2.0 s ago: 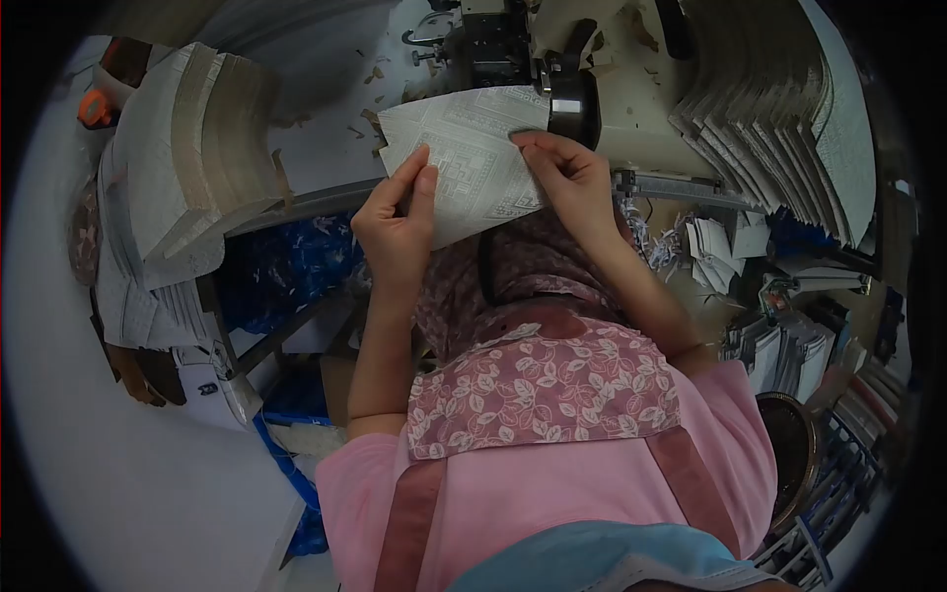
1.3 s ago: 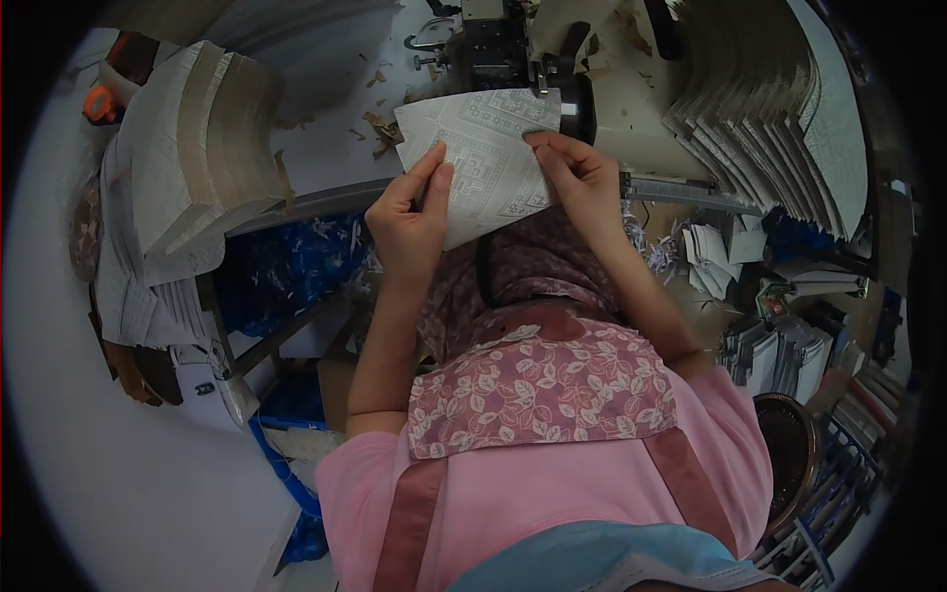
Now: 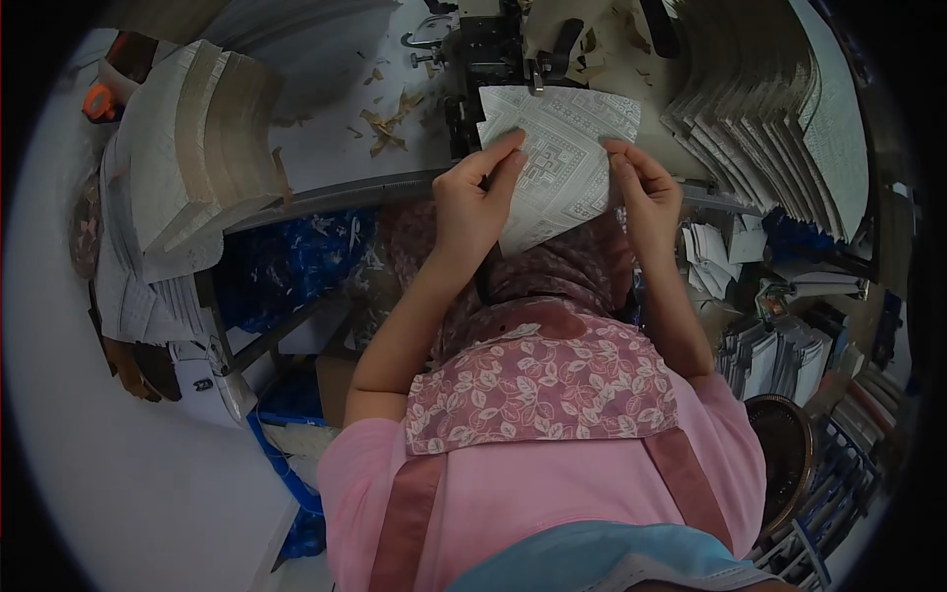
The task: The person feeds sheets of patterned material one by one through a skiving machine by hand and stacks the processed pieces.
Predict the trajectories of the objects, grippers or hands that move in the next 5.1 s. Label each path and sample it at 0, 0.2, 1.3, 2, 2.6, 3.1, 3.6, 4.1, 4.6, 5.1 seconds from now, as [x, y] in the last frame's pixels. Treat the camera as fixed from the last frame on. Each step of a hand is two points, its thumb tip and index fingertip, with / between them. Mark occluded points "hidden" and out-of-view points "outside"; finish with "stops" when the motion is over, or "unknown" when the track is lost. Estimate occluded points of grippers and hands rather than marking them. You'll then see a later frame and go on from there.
white patterned sheet with tan backing: [556, 160] [581, 164] [468, 160] [471, 161] [477, 158] [511, 156] [552, 153] [614, 162] [673, 260] hidden
left hand: [522, 160]/[516, 136] [543, 160]/[541, 137] [414, 204]/[369, 164] [437, 171]/[425, 142] [441, 166]/[431, 141] [478, 160]/[471, 132] [517, 158]/[511, 130] [584, 165]/[586, 139] [606, 311]/[618, 302] [550, 221]/[557, 154]
right hand: [617, 159]/[610, 143] [640, 164]/[633, 147] [527, 188]/[512, 153] [522, 154]/[521, 143] [529, 153]/[521, 143] [564, 150]/[555, 139] [605, 157]/[599, 145] [661, 191]/[656, 179] [661, 225]/[678, 205] unknown

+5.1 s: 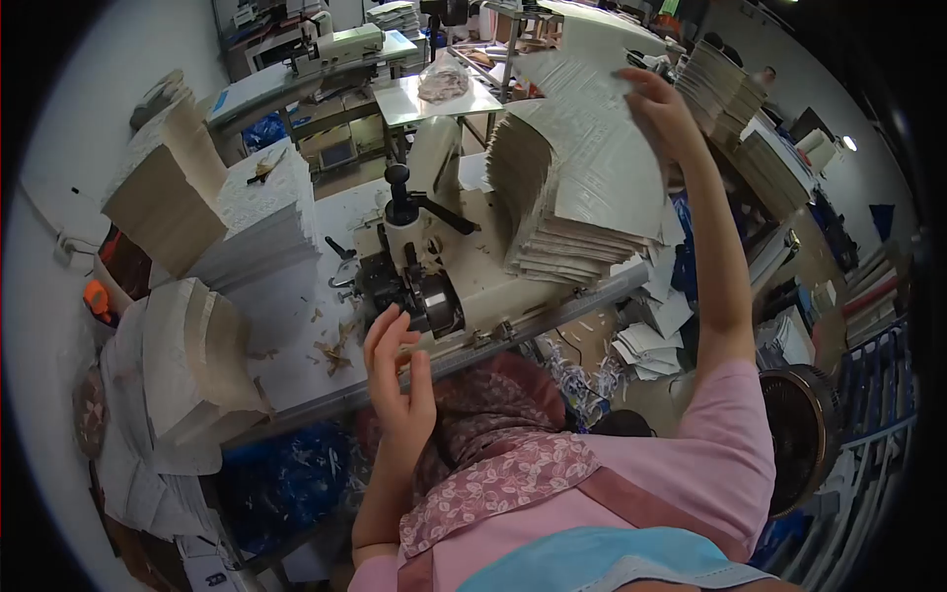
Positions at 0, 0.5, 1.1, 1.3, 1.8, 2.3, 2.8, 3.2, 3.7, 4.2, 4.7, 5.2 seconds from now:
white patterned sheet with tan backing: [592, 107] [596, 168] stops
white patterned sheet with tan backing: [164, 363] [164, 363] [164, 363] [164, 363] [164, 363] [164, 363] [164, 363] [164, 363] [164, 363] [164, 363] [155, 343] [173, 346]
left hand: [419, 350]/[406, 316] [548, 137]/[517, 147] [566, 140]/[545, 132] [555, 161]/[538, 145] [153, 332]/[147, 327] [134, 332]/[141, 353] [141, 324]/[147, 360] [152, 329]/[147, 359] [145, 328]/[141, 359] [223, 310]/[211, 293] [174, 321]/[153, 320] [157, 313]/[147, 309]
right hand: [629, 98]/[619, 75] [658, 116]/[643, 121] [639, 141]/[607, 150] [657, 165]/[637, 158] [657, 301]/[656, 308] [486, 362]/[482, 366] [408, 377]/[396, 386] [402, 369]/[392, 376] [447, 366]/[434, 368] [441, 382]/[428, 382] [452, 388]/[438, 386] [421, 379]/[406, 380]

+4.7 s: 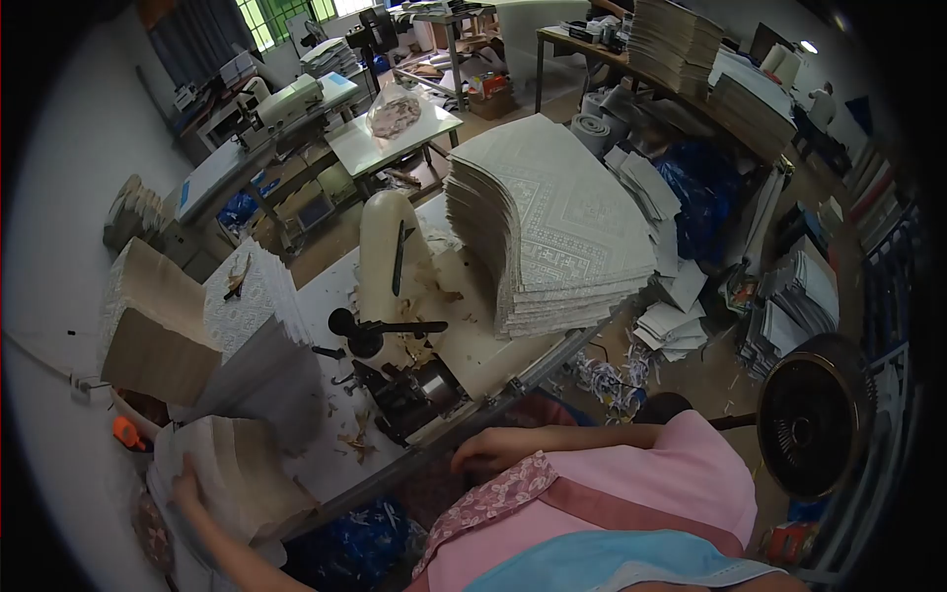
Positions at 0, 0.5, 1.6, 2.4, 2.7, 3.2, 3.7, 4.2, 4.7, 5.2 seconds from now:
white patterned sheet with tan backing: [192, 474] [210, 508] [391, 446] [393, 450] [391, 448] [393, 449] [399, 447] [432, 425] [453, 413] [495, 442]
left hand: [202, 449]/[184, 452] [185, 485]/[176, 480] [382, 464]/[368, 452] [380, 463]/[368, 452] [379, 461]/[368, 450] [379, 461]/[368, 451] [385, 458]/[374, 447] [420, 433]/[411, 420] [440, 420]/[432, 406] [486, 475]/[481, 471]
right hand: [469, 470]/[455, 470] [434, 478]/[421, 480] [424, 430]/[418, 424] [425, 427]/[419, 421] [425, 427]/[419, 421] [424, 427]/[418, 420] [430, 420]/[425, 413] [469, 392]/[463, 384] [496, 383]/[491, 375] [547, 369]/[544, 360]

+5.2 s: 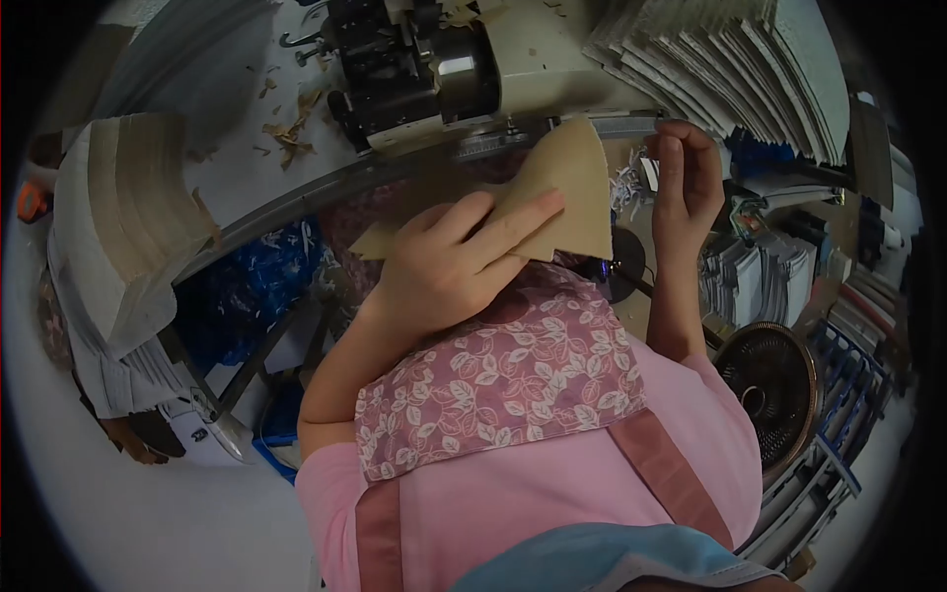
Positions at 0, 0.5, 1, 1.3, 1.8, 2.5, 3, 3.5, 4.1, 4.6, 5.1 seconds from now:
white patterned sheet with tan backing: [540, 200] [336, 238] [419, 171] [404, 161] [380, 158] [375, 147] [377, 146] [428, 127] [472, 117] [593, 130] [805, 132]
left hand: [508, 251]/[506, 241] [257, 291]/[200, 289] [367, 231]/[318, 184] [350, 186]/[281, 158] [334, 181]/[312, 158] [322, 167]/[306, 147] [324, 166]/[308, 146] [373, 144]/[360, 120] [406, 144]/[398, 120] [499, 185]/[523, 162] [265, 204]/[258, 149]
right hand: [667, 142]/[666, 128] [505, 282]/[478, 197] [497, 173]/[477, 90] [451, 143]/[457, 114] [430, 131]/[425, 118] [424, 120]/[420, 109] unknown

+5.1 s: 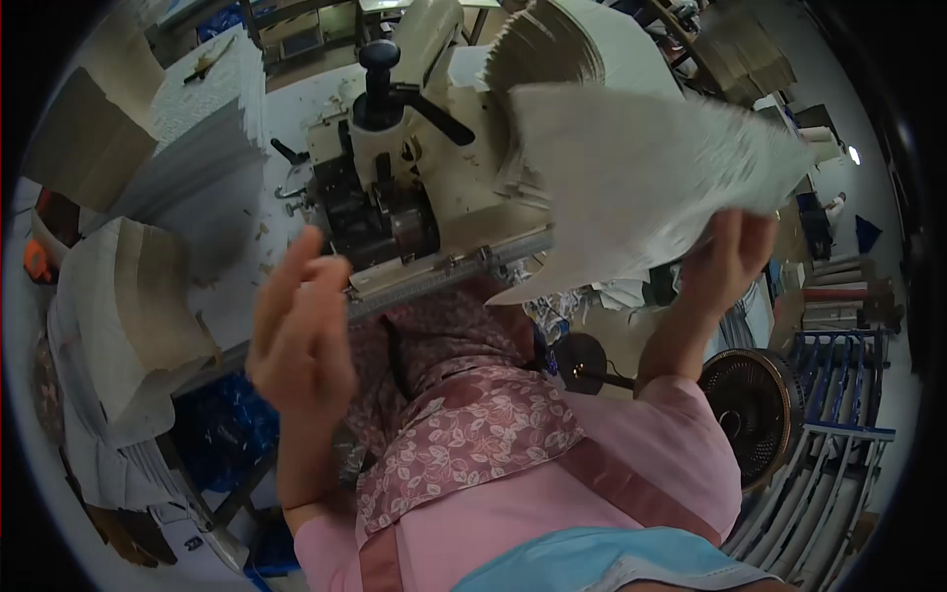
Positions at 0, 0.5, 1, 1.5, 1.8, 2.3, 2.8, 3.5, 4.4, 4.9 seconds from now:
white patterned sheet with tan backing: [651, 185] [631, 91] [637, 114] stops
white patterned sheet with tan backing: [95, 326] [95, 326] [99, 310] [308, 313] [343, 296] [344, 287] [348, 282] [372, 276] [413, 264] [502, 259]
left hand: [321, 295]/[326, 265] [86, 288]/[81, 304] [81, 289]/[68, 307] [269, 344]/[233, 328] [329, 326]/[289, 306] [320, 303]/[299, 283] [320, 297]/[307, 280] [344, 289]/[331, 270] [384, 272]/[370, 252] [449, 297]/[462, 282]
right hand: [716, 200]/[726, 179] [661, 43]/[662, 38] [722, 79]/[714, 55] [370, 309]/[378, 286] [390, 288]/[382, 270] [384, 271]/[377, 262] [390, 267]/[383, 260] [415, 257]/[406, 251] [461, 244]/[454, 236] [507, 261]/[521, 229]

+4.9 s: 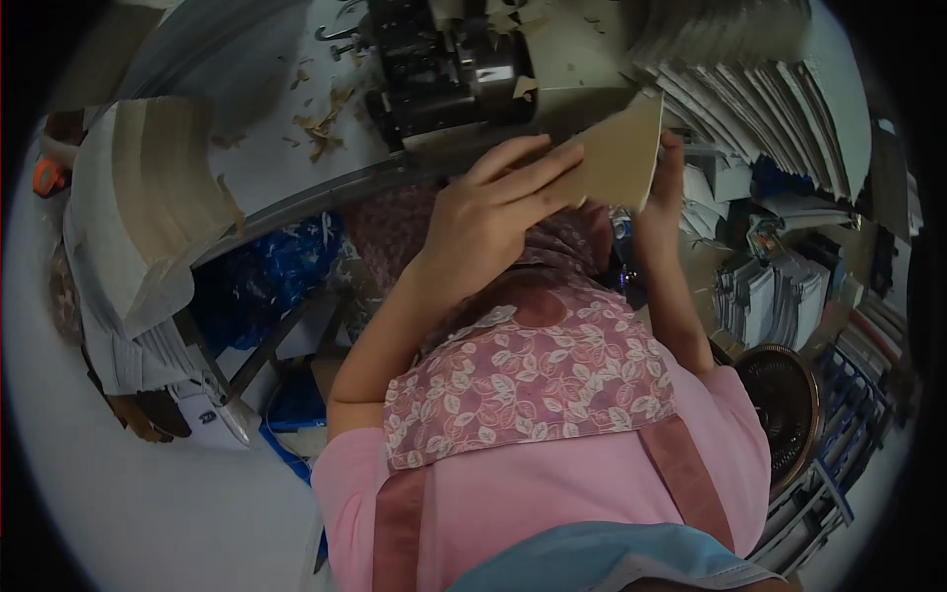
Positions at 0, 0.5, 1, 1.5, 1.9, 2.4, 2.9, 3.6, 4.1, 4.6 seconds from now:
white patterned sheet with tan backing: [614, 160] [584, 221] [418, 201] [395, 199] [470, 201] [401, 160] [401, 151] [420, 145] [483, 127] [563, 126]
left hand: [538, 195]/[562, 180] [492, 244]/[503, 244] [596, 293]/[600, 279] [364, 215]/[355, 203] [440, 211]/[407, 186] [373, 182]/[326, 156] [366, 169]/[346, 145] [385, 162]/[372, 139] [449, 142]/[439, 118] [529, 138]/[526, 114]
right hand: [617, 162]/[642, 128] [597, 184]/[594, 165] [466, 256]/[445, 200] [446, 189]/[459, 166] [514, 203]/[508, 191] [465, 160]/[463, 141] [469, 139]/[460, 126] [489, 130]/[481, 115] [556, 122]/[550, 108] [629, 139]/[627, 123]

